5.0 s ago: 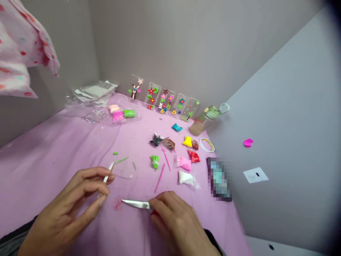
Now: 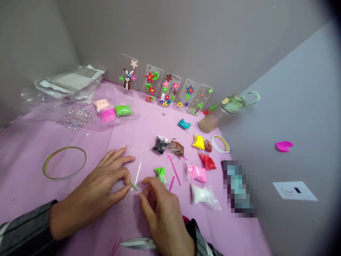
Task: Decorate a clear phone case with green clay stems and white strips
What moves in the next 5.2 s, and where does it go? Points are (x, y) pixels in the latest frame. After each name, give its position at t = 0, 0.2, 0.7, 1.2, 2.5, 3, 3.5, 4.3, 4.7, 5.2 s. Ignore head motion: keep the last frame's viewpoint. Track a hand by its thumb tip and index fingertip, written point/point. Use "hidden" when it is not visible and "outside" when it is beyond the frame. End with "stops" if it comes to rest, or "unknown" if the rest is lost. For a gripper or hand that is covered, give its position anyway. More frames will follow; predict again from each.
small white tape strip: (132, 189) (132, 189) (131, 187) (130, 185) (130, 184) (130, 184) (130, 184) (130, 184) (130, 184) (131, 181)
short green clay stem: (134, 186) (133, 185) (135, 186) (133, 184) (133, 184) (134, 184) (135, 184) (138, 180) hidden hidden
left hand: (126, 183)/(125, 187) (126, 183)/(126, 186) (127, 181)/(127, 185) (126, 178)/(126, 178) unknown
right hand: (142, 196)/(139, 187) (140, 197)/(134, 196) (137, 201)/(130, 198) (137, 202)/(129, 195) (141, 190)/(140, 196) (139, 191)/(139, 194) (143, 191)/(138, 190) (145, 186)/(142, 189) (150, 194)/(142, 189) (140, 201)/(135, 188)

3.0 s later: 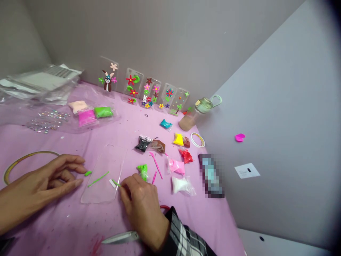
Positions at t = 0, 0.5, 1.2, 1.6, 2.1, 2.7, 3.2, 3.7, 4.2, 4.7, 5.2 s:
clear phone case: (105, 174) (105, 174) (105, 174) (105, 174) (107, 173) (118, 175) (122, 168) (123, 168) (116, 168) (104, 174) (110, 172)
small white tape strip: (112, 183) (112, 183) (112, 183) (112, 183) (113, 179) (123, 180) (117, 182) (117, 182) (115, 188) (102, 183) (109, 179)
short green clay stem: (116, 183) (116, 182) (120, 178) hidden hidden hidden (129, 180) stops
right hand: (122, 189)/(122, 192) (125, 188)/(121, 187) (128, 183)/(124, 186) (132, 189)/(123, 185) (122, 197)/(117, 186) (108, 201)/(118, 196) (113, 202)/(109, 201) (114, 202)/(106, 200) (107, 205)/(105, 195) (109, 198)/(114, 194) (111, 197)/(111, 188)

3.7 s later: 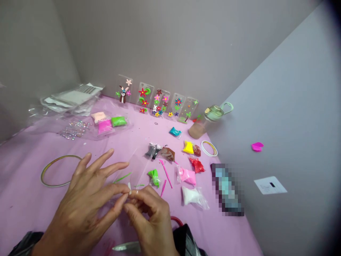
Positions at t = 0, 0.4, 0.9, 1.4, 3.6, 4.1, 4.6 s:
clear phone case: (135, 174) (129, 173) (118, 178) (124, 176) (116, 180) (118, 182) (122, 180)
small white tape strip: (129, 187) (128, 193) (117, 186) (123, 183) (123, 204) (125, 204) (127, 194)
left hand: (116, 194)/(125, 193) (118, 194)/(122, 196) (103, 182)/(105, 184) (109, 186)/(120, 188) (121, 187)/(118, 161) (124, 192)/(123, 170) (116, 183)/(105, 156)
right hand: (126, 206)/(120, 203) (120, 208)/(118, 198) (123, 202)/(126, 199) (124, 200)/(124, 192) (118, 213)/(120, 207) (123, 207)/(122, 214) (126, 204)/(127, 205)

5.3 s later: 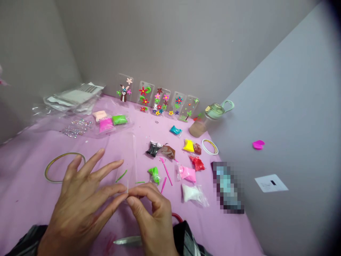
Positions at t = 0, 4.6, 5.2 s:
short green clay stem: (140, 183) (132, 185) (131, 184)
right hand: (127, 196)/(124, 197) (137, 188)/(133, 191) (137, 190)/(131, 187)

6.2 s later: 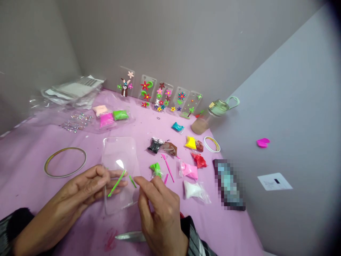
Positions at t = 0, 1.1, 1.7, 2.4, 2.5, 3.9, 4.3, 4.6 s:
short green clay stem: (133, 181) (129, 179) (125, 184) (123, 185) (123, 185) hidden hidden hidden
small green clay lump: (104, 168) (104, 168) (104, 168) (104, 168) (104, 168) (148, 186) (143, 185) hidden
small bag of green clay: (156, 170) (156, 170) (156, 170) (156, 170) (153, 170) (155, 171) (146, 182) (144, 189)
left hand: (108, 178)/(105, 187) (107, 176)/(105, 184) (110, 171)/(117, 158) (90, 165)/(96, 153) (82, 161)/(88, 156) (150, 196)/(149, 188) (144, 193)/(150, 191) (145, 196)/(147, 197)
right hand: (145, 189)/(132, 178) (142, 194)/(129, 184) (151, 185)/(141, 182) (158, 182)/(153, 180) (157, 181)/(156, 185) (163, 180)/(159, 178) (151, 187)/(148, 188) (148, 189)/(146, 194)

